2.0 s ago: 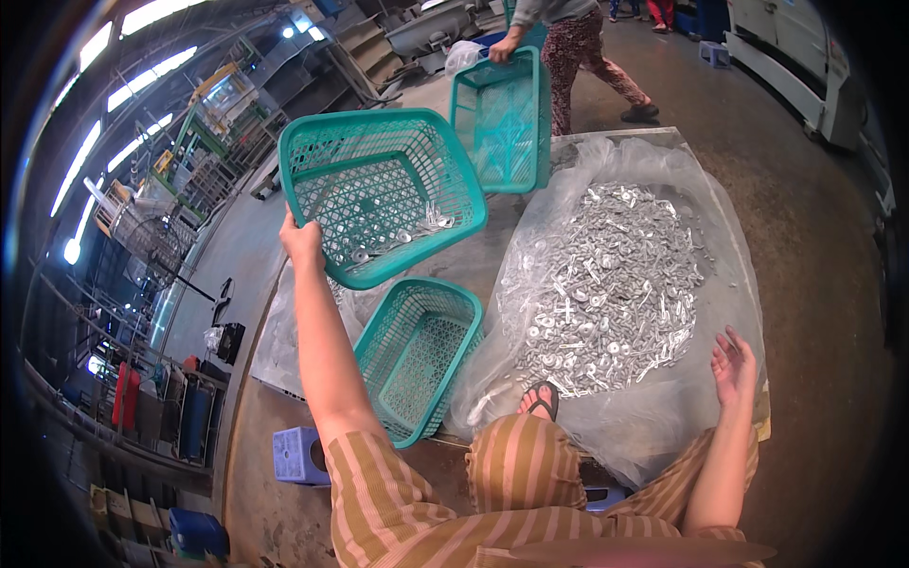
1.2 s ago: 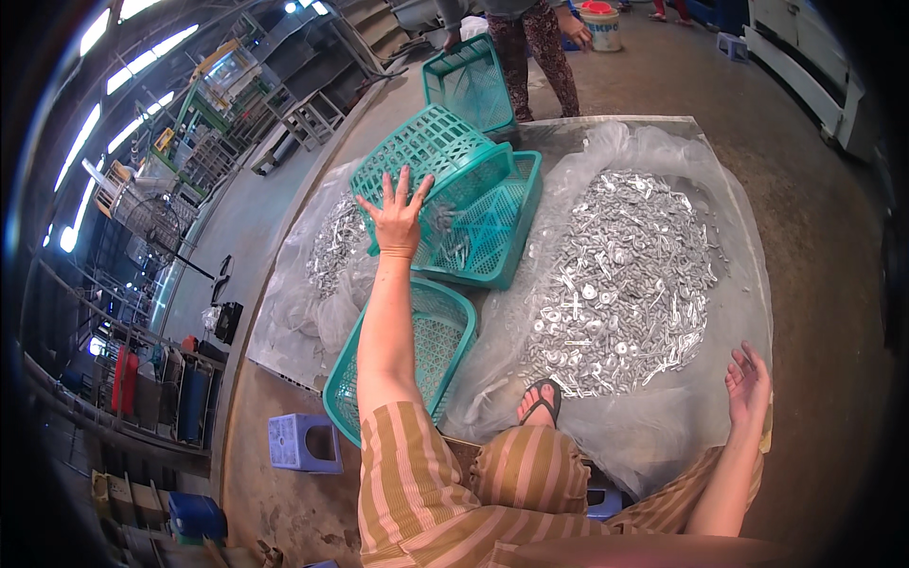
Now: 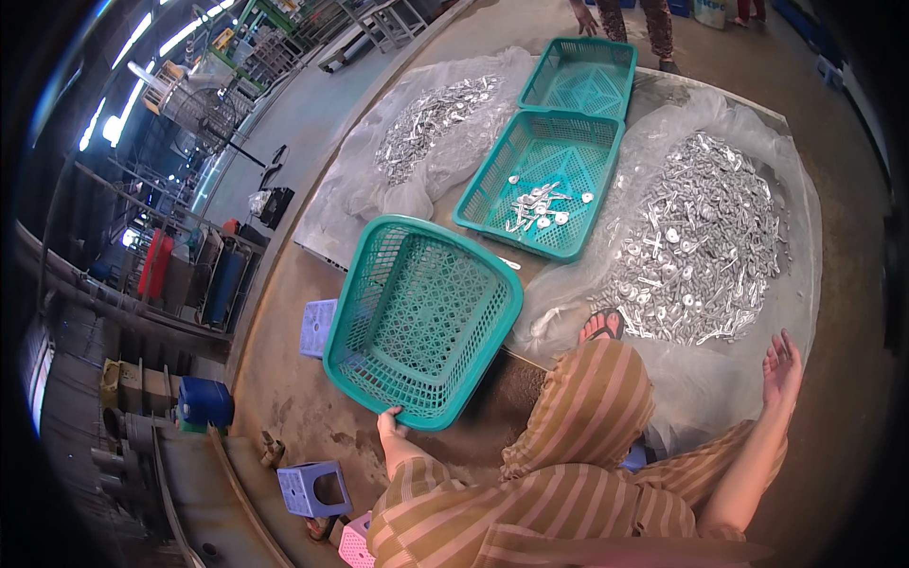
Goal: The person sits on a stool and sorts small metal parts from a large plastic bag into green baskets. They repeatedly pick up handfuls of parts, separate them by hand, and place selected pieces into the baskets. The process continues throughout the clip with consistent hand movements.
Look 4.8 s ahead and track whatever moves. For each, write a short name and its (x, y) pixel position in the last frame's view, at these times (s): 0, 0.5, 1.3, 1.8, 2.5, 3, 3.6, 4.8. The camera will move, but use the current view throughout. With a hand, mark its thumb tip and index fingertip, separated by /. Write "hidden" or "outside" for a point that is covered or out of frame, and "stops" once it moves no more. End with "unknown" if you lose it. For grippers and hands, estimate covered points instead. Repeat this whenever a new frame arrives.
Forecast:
rounded green plastic basket: (423, 321) (439, 306) (670, 132) hidden hidden outside outside hidden
rounded green plastic basket: (505, 295) (501, 324) hidden hidden hidden hidden hidden hidden
left hand: (397, 410)/(393, 403) (411, 396)/(410, 389) (553, 207)/(528, 180) (529, 265)/(517, 276) (712, 256)/(711, 249) unknown
right hand: (792, 343)/(784, 331) (759, 327)/(751, 319) (751, 263)/(734, 225) (865, 417)/(869, 404) unknown

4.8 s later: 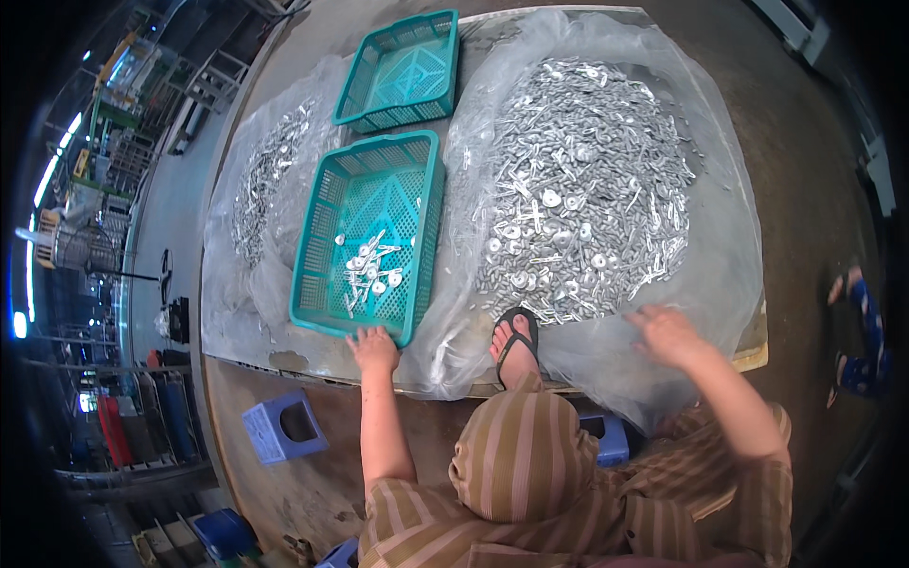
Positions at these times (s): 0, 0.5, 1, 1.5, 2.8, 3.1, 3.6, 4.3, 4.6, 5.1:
rectangular green basket with metal parts: (369, 236) (360, 242) (343, 262) (338, 260) (357, 339) (345, 316) (358, 311) (340, 268) (338, 254) (338, 257)
large clear plastic bag: (594, 213) (594, 213) (594, 213) (594, 213) (594, 213) (594, 213) (554, 200) (554, 201) (565, 216) (565, 216)
left hand: (394, 345)/(379, 330) (407, 279)/(386, 250) (376, 331)/(334, 317) (346, 345)/(326, 350) (410, 441)/(400, 439) (407, 396)/(398, 392) (397, 415)/(385, 417) (395, 336)/(386, 333) (382, 319)/(367, 309) (513, 292)/(511, 284)
right hand: (638, 346)/(629, 314) (581, 359)/(584, 343) (515, 325)/(519, 299) (541, 314)/(546, 296) (341, 249)/(362, 236) (374, 243)/(386, 220) (433, 355)/(420, 329) (435, 424)/(427, 418) (459, 384)/(442, 369) (594, 349)/(602, 346)

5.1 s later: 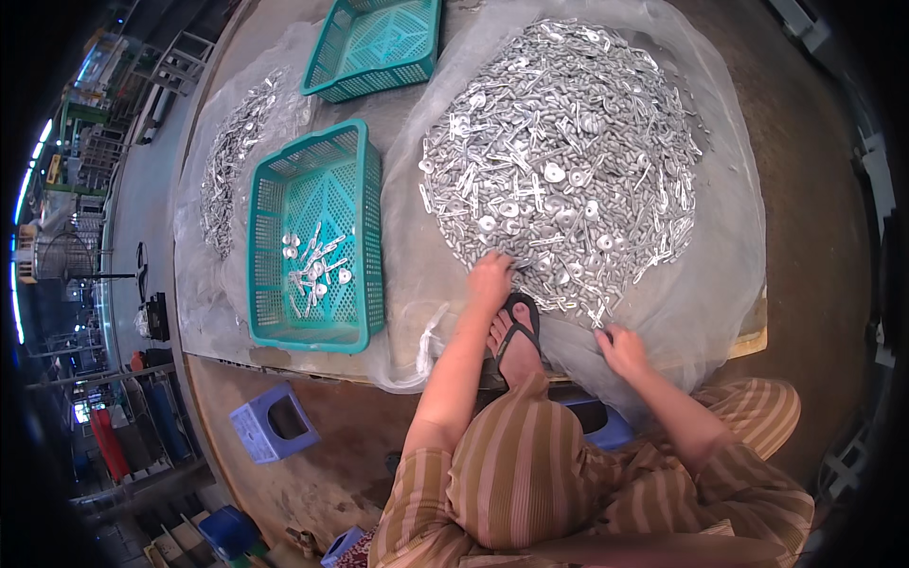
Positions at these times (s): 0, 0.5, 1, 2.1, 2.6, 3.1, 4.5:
handful of small metal parts: hidden hidden hidden hidden (637, 302) (612, 318) hidden
left hand: (514, 272)/(512, 264) (525, 272)/(515, 263) (552, 300)/(553, 289) (541, 288)/(532, 279) (563, 310)/(554, 294) (551, 296)/(548, 289) (489, 279)/(487, 270)
right hand: (600, 335)/(608, 330) (571, 271)/(579, 263) (594, 291)/(597, 281) (598, 315)/(609, 307) (625, 300)/(622, 303) (606, 324)/(615, 317) (579, 308)/(584, 295)

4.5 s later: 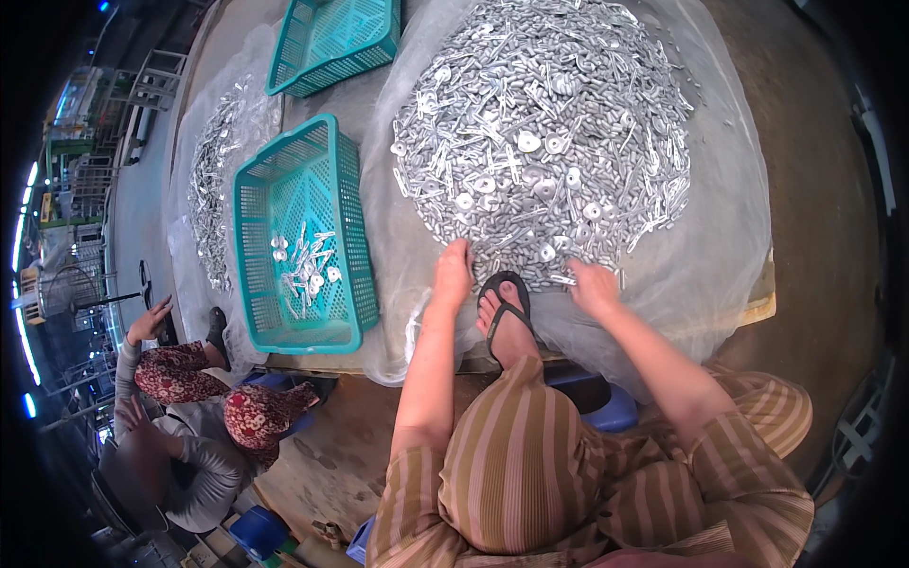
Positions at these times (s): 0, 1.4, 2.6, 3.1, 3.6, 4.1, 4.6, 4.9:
handful of small metal parts: hidden (619, 280) (573, 258) (599, 285) (577, 273) (542, 262) (485, 261) (310, 236)
left hand: (475, 258)/(472, 249) (495, 240)/(494, 211) (457, 288)/(443, 277) (452, 290)/(432, 281) (439, 281)/(426, 271) (542, 267)/(522, 241) (485, 259)/(476, 246) (327, 239)/(305, 239)
right hand: (572, 282)/(577, 268) (613, 287)/(613, 277) (564, 270)/(573, 251) (592, 252)/(595, 261) (595, 236)/(557, 251) (564, 235)/(529, 243) (566, 240)/(547, 242) (591, 219)/(600, 202)

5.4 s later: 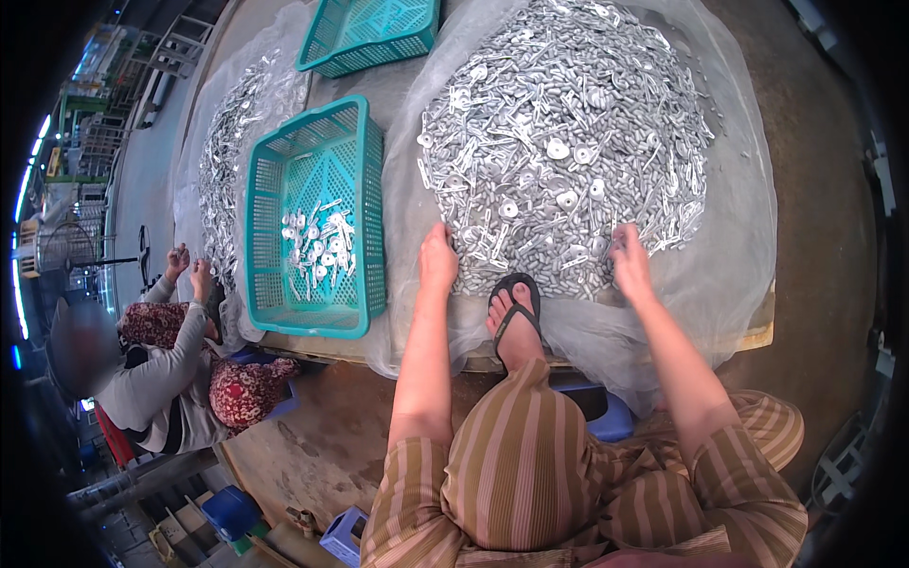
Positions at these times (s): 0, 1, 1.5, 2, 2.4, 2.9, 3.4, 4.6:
handful of small metal parts: (616, 241) (614, 269) (597, 252) (632, 267) (607, 273) (623, 280) (619, 278) (596, 262)
handful of long metal pieces: hidden hidden hidden hidden hidden (479, 237) (473, 238) (454, 247)
left hand: (454, 239)/(450, 231) (484, 231)/(473, 225) (483, 243)/(479, 233) (483, 231)/(474, 223) (497, 249)/(479, 236) (487, 249)/(476, 237) (470, 246)/(469, 233) (455, 242)/(463, 230)
right hand: (610, 252)/(613, 242) (610, 266)/(606, 254) (594, 261)/(601, 247) (634, 252)/(630, 238) (601, 282)/(606, 270) (612, 253)/(612, 262) (615, 251)/(605, 261) (590, 273)/(597, 253)

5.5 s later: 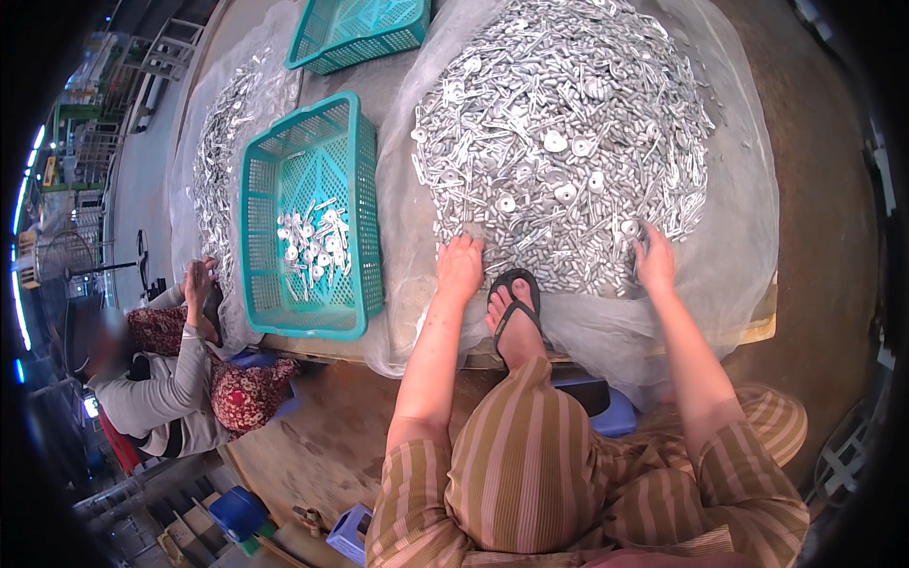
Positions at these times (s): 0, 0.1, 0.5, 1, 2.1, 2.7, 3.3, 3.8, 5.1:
large clear plastic bag: (568, 165) (568, 165) (568, 165) (568, 165) (568, 165) (576, 156) (580, 145) (570, 148) (579, 129)
handful of small metal parts: (641, 237) (640, 241) (648, 262) (666, 252) hidden hidden hidden hidden hidden
left hand: (484, 265)/(478, 251) (481, 263)/(472, 252) (486, 259)/(483, 248) (484, 267)/(481, 258) (430, 216)/(439, 213) (477, 314)/(463, 299) (456, 306)/(445, 295) (454, 311)/(447, 302) (489, 244)/(485, 241)
right hand: (639, 242)/(644, 224) (637, 245)/(644, 224) (644, 250)/(647, 244) (650, 248)/(662, 250) (605, 329)/(622, 255) (709, 288)/(705, 280) (656, 343)/(673, 286) (697, 265)/(695, 258) (635, 333)/(635, 326)

